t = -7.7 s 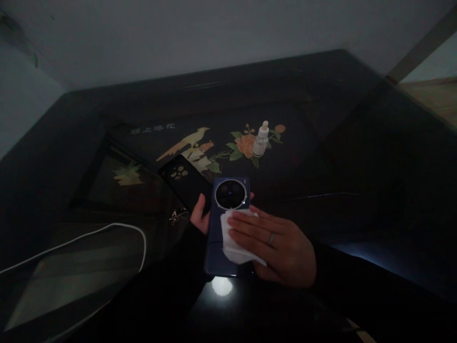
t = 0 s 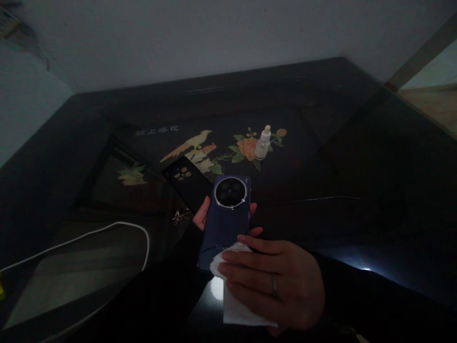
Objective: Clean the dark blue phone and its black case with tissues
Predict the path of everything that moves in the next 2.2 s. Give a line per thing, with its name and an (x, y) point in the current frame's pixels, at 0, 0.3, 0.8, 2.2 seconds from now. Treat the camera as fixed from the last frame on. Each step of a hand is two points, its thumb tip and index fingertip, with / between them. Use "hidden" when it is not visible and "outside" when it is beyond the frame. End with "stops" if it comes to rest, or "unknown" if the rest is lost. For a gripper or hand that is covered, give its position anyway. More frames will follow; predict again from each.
folded white tissue: (241, 288) (263, 261) (271, 188) (251, 231)
left hand: (210, 196)/(244, 193) (205, 192)/(237, 184) (210, 202)/(220, 191) unknown
right hand: (253, 326)/(229, 288) (271, 290)/(247, 256) (286, 182)/(263, 189) (250, 252)/(238, 233)

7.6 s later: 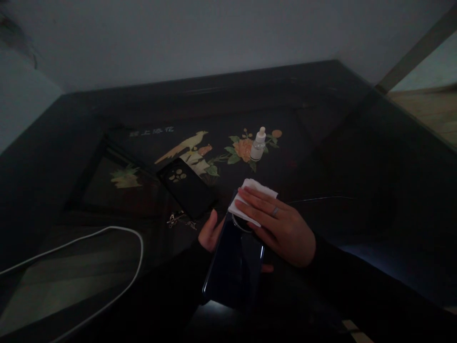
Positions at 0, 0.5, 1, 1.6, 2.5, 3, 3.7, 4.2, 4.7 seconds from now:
dark blue smartphone: hidden hidden hidden (240, 242) (232, 257) (208, 232) (275, 211) (249, 233) (254, 217)
folded white tissue: (253, 201) (253, 205) (280, 181) (274, 177) (275, 178) stops
black phone case with charm: (186, 189) (186, 189) (186, 189) (186, 189) (186, 189) (186, 189) (188, 189) (190, 189) (215, 198)
right hand: (252, 221)/(236, 205) (252, 228)/(235, 210) (294, 184)/(271, 176) (294, 183)/(288, 172) (297, 178)/(299, 144) (211, 293)/(233, 204) (280, 215)/(252, 197) (266, 228)/(266, 181) (264, 233)/(279, 167)

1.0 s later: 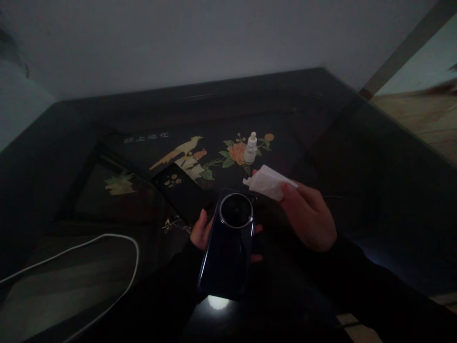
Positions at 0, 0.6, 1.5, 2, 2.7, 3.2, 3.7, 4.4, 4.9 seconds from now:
dark blue smartphone: hidden (231, 243) (222, 256) (197, 232) (257, 210) (235, 232) (240, 217) (232, 215) (237, 213)
black phone case with charm: (181, 193) (181, 193) (181, 193) (181, 193) (183, 194) (185, 194) (210, 202) (224, 205) (230, 205)
right hand: (276, 186)/(257, 179) (279, 185)/(274, 175) (282, 180)/(283, 149) (198, 286)/(216, 206) (258, 214)/(238, 199) (247, 226)/(252, 184) (248, 231)/(262, 171) (244, 232)/(252, 172) (248, 218)/(254, 175)

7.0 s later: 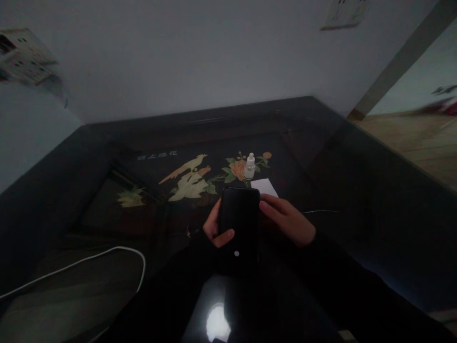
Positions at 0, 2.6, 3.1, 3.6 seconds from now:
dark blue smartphone: (239, 229) (229, 192) (223, 193) (223, 196)
black phone case with charm: (239, 230) (229, 193) (223, 194) (223, 198)
right hand: (255, 207)/(247, 209) (243, 209)/(242, 184) (234, 210)/(236, 185) (233, 217)/(236, 190)

